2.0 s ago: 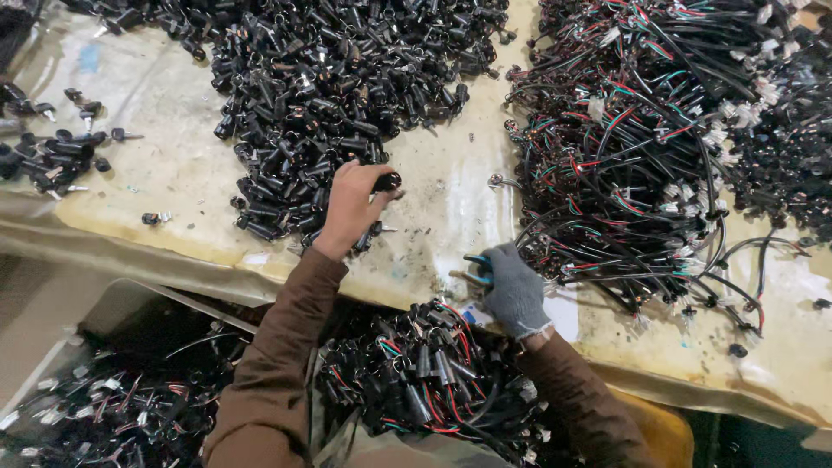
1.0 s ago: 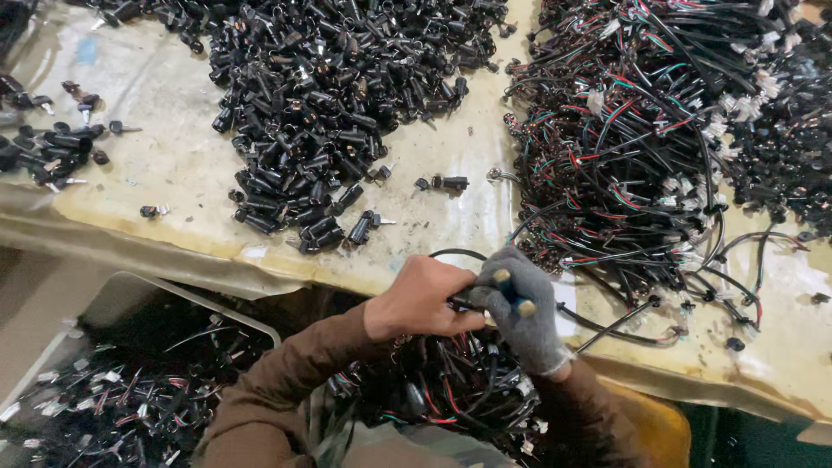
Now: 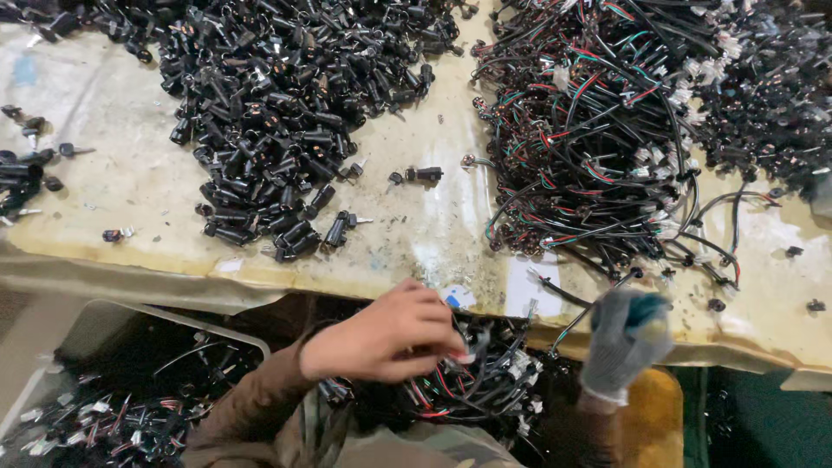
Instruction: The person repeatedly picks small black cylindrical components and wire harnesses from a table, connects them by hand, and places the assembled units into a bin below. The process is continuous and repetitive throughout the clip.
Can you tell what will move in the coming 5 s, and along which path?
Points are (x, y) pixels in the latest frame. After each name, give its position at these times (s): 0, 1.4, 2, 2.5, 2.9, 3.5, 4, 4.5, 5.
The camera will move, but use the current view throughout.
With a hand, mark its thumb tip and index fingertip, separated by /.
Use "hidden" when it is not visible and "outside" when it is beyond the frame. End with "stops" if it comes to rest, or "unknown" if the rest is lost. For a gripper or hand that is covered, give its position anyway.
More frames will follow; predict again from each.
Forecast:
teal-handled pliers: (646, 316) (708, 316) (632, 289) (728, 314) (659, 235) (454, 259) (447, 258) (451, 246) (438, 246)
black lock cylinder with key: (424, 174) (424, 174) (424, 174) (386, 212) (364, 211) hidden hidden hidden hidden
black wire harness: (568, 296) (568, 296) (568, 296) (618, 310) (562, 229) (499, 193) (506, 190) stops
black wire harness: hidden (602, 283) (548, 263) stops
heap of black lock cylinders: (283, 110) (283, 110) (283, 110) (283, 110) (280, 113) (283, 103) (295, 102) (303, 97) (292, 128)
left hand: (432, 366)/(455, 354) (407, 430)/(456, 400) (461, 251)/(478, 220) (390, 230)/(395, 202) (243, 176)/(204, 160) (385, 190)/(350, 155) (366, 116)/(344, 75) (404, 180)/(402, 139) (441, 153)/(433, 144)
right hand: (614, 284)/(608, 302) (677, 264)/(676, 273) (611, 285)/(640, 300) (697, 299)/(714, 300) (613, 222)/(628, 225) (454, 264)/(447, 243) (437, 260)/(447, 244) (442, 255)/(450, 242) (448, 259)/(444, 234)

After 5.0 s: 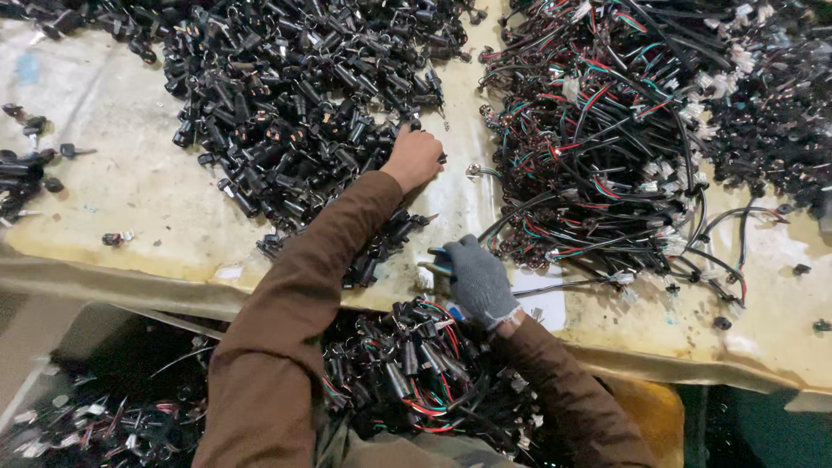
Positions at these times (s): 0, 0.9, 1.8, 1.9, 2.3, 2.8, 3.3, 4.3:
teal-handled pliers: (438, 261) (493, 314) (599, 366) (602, 360) (560, 349) (507, 258) (504, 243) (456, 269)
black lock cylinder: (434, 156) (420, 298) (480, 398) (482, 398) (419, 317) (434, 325) (415, 310) hidden
black lock cylinder: hidden (391, 241) (391, 241) (391, 241) (391, 241) (391, 241) (391, 241) (406, 228)
black wire harness: (514, 217) (498, 268) (482, 334) (480, 337) (469, 319) (455, 295) (436, 350) hidden
black wire harness: hidden hidden (503, 304) (503, 304) (503, 304) (504, 245) (467, 267) (488, 245)
left hand: (442, 165)/(434, 156) (424, 277)/(434, 285) (483, 413)/(482, 378) (488, 419)/(479, 381) (439, 310)/(439, 297) (447, 336)/(473, 330) (406, 324)/(439, 316) (410, 239)/(399, 228)
right hand: (448, 275)/(444, 249) (463, 313)/(480, 303) (607, 385)/(567, 375) (605, 376)/(570, 390) (526, 327)/(530, 329) (506, 268)/(509, 249) (489, 247)/(504, 233) (442, 280)/(449, 263)

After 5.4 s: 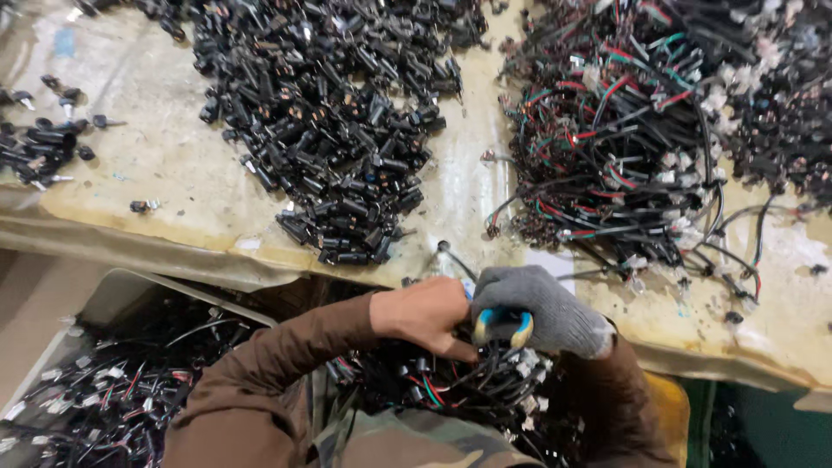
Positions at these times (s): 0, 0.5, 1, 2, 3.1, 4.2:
teal-handled pliers: (503, 325) (612, 331) (645, 391) (567, 269) (470, 266) (634, 359)
black lock cylinder: (464, 325) (490, 361) (491, 370) hidden hidden hidden
black lock cylinder: hidden hidden (347, 258) (340, 258) (412, 275) (497, 369)
black wire harness: (463, 268) (490, 287) (489, 302) hidden hidden hidden
black wire harness: (578, 274) (578, 274) (578, 274) (506, 271) (542, 253) (487, 291)
left hand: (470, 349)/(471, 325) (499, 379)/(495, 339) (505, 388)/(496, 354) (356, 275)/(356, 251) (418, 281)/(426, 282) (498, 387)/(482, 355)
right hand: (474, 332)/(473, 312) (588, 375)/(573, 349) (589, 379)/(571, 360) (541, 259)/(544, 250) (475, 277)/(474, 259) (591, 390)/(570, 371)

